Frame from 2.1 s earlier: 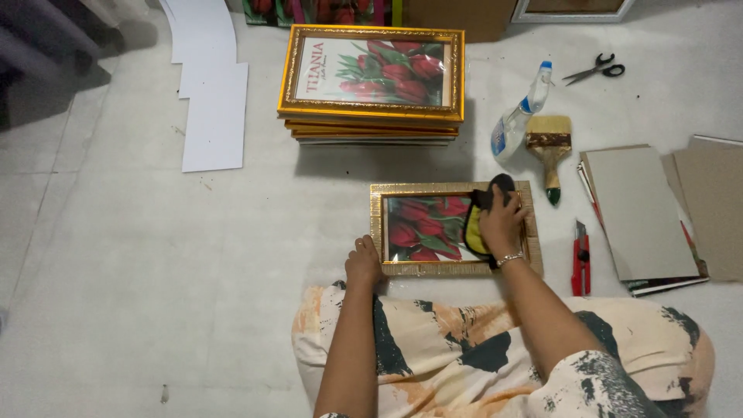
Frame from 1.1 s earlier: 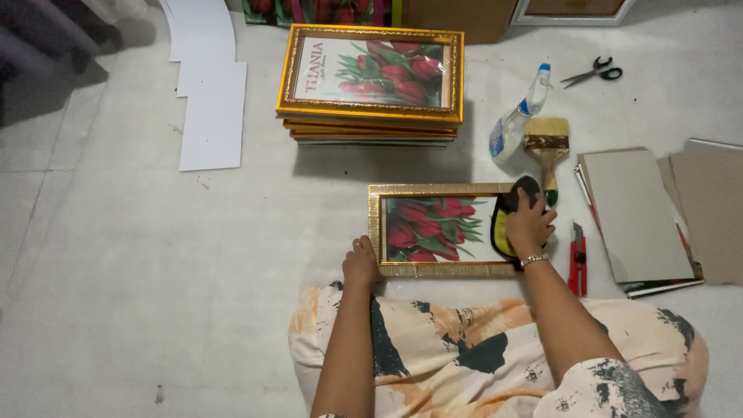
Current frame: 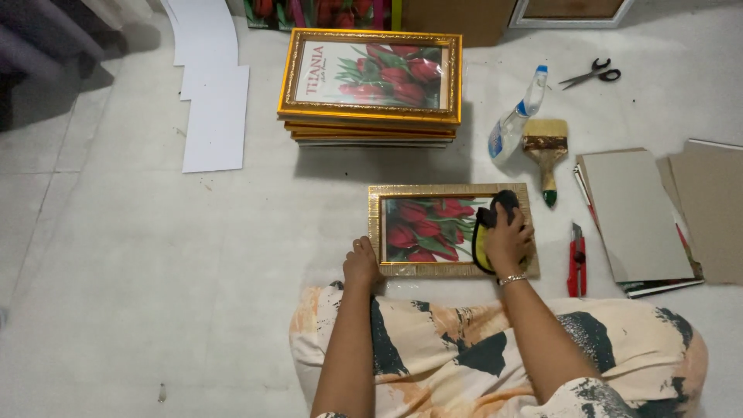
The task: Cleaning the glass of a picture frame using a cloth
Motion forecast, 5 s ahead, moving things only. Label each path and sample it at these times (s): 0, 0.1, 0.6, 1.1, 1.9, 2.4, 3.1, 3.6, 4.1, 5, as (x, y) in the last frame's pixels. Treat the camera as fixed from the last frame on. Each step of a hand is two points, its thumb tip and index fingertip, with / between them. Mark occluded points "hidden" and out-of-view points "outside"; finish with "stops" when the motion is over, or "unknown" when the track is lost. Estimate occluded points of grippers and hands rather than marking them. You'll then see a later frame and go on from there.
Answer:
black and yellow cleaning cloth: (491, 231) (478, 232) (401, 252) (469, 242) (483, 263) (409, 257) (396, 262) (501, 253) (425, 251) (479, 239)
left hand: (379, 279)/(363, 245) (381, 280)/(364, 245) (374, 271)/(365, 246) (371, 267)/(364, 246) (371, 266)/(365, 245) (375, 272)/(364, 244) (370, 258)/(363, 245) (373, 264)/(365, 241) (365, 267)/(351, 231) (389, 283)/(344, 236)
right hand: (493, 231)/(498, 205) (476, 234)/(482, 207) (404, 266)/(393, 239) (469, 247)/(470, 220) (489, 262)/(479, 247) (413, 268)/(409, 247) (402, 272)/(389, 251) (504, 251)/(501, 236) (419, 264)/(417, 240) (482, 247)/(475, 225)

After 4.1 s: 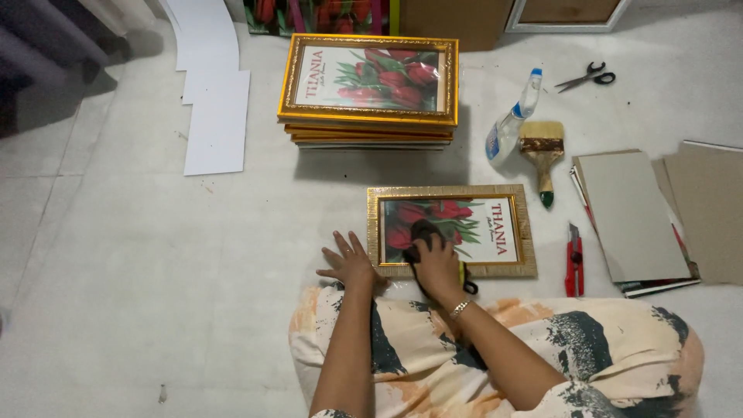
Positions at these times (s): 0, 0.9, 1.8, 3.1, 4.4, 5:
black and yellow cleaning cloth: (425, 252) (479, 240) (479, 245) (487, 232) (479, 211) (389, 215)
left hand: (364, 269)/(351, 233) (389, 284)/(344, 238) stops
right hand: (419, 265)/(417, 242) (481, 248)/(475, 227) (482, 249)/(475, 228) (487, 234)/(494, 207) (477, 212)/(485, 186) (388, 220)/(384, 193)

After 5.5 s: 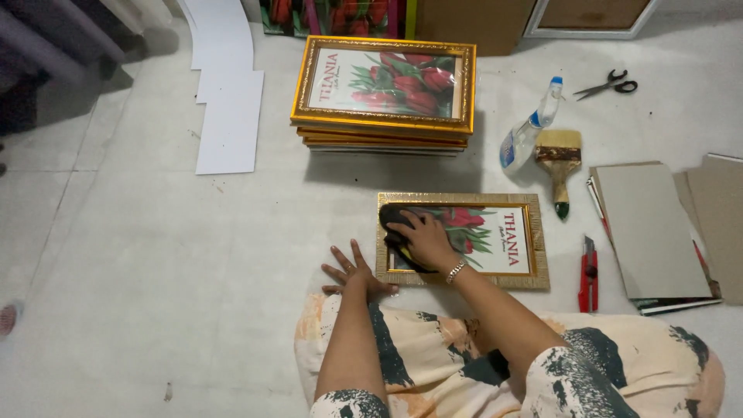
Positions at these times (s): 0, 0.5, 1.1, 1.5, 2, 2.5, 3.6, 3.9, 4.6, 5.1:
black and yellow cleaning cloth: (401, 235) (510, 232) (499, 244) (435, 247) (397, 263) (517, 263) (387, 260) (430, 266) (465, 264) (390, 260)
right hand: (405, 245)/(392, 226) (515, 233)/(507, 210) (499, 247)/(507, 222) (434, 253)/(432, 226) (408, 275)/(391, 261) (520, 261)/(514, 246) (394, 274)/(380, 252) (438, 271)/(426, 251) (463, 262)/(461, 245) (400, 270)/(384, 247)

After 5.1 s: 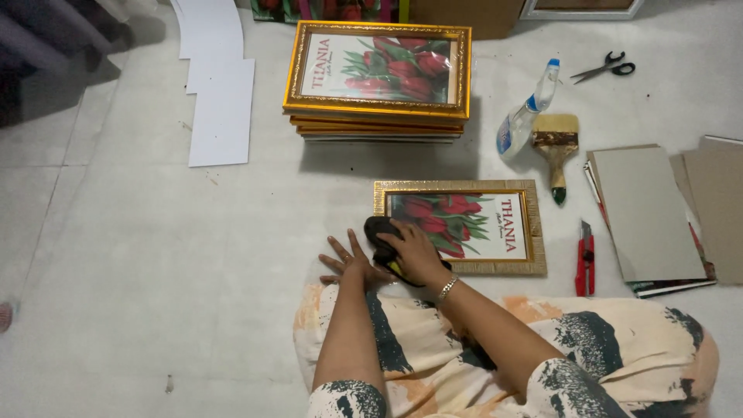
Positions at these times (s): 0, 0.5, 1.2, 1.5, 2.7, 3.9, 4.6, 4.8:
black and yellow cleaning cloth: (388, 248) (500, 219) (402, 214) (387, 224) (396, 233) (466, 254) (451, 249) (512, 237)
right hand: (399, 259)/(382, 236) (505, 220)/(503, 194) (404, 219)/(409, 184) (393, 234)/(381, 211) (396, 244)/(391, 212) (465, 257)/(466, 237) (460, 254)/(443, 232) (517, 241)/(511, 217)

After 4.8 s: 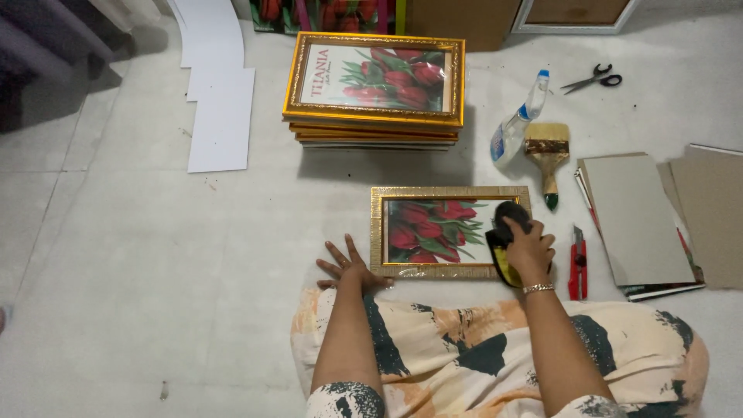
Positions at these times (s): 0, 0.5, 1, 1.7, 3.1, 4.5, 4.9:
black and yellow cleaning cloth: (506, 242) (418, 248) (435, 228) (460, 216) (479, 230) (428, 244) (382, 254)
right hand: (511, 245)/(506, 222) (418, 258)/(411, 229) (439, 229)/(432, 201) (453, 215)/(462, 191) (472, 234)/(483, 208) (425, 248)/(427, 222) (389, 269)/(377, 246)

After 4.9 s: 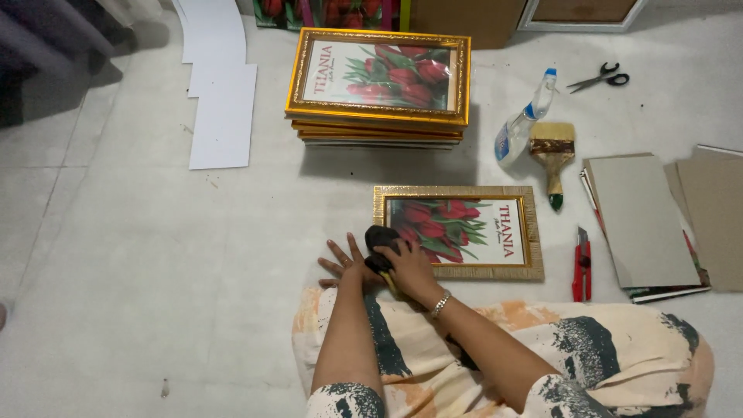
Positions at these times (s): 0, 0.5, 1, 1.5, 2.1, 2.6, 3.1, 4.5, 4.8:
black and yellow cleaning cloth: (384, 255) (509, 257) (413, 256) (451, 257) (419, 256) (439, 243) (475, 226) (467, 215) (388, 231)
right hand: (391, 271)/(379, 248) (514, 255)/(511, 238) (418, 263)/(413, 241) (458, 262)/(449, 244) (422, 263)/(418, 242) (447, 248)/(434, 220) (475, 227)/(481, 202) (462, 213)/(476, 189) (389, 237)/(378, 211)

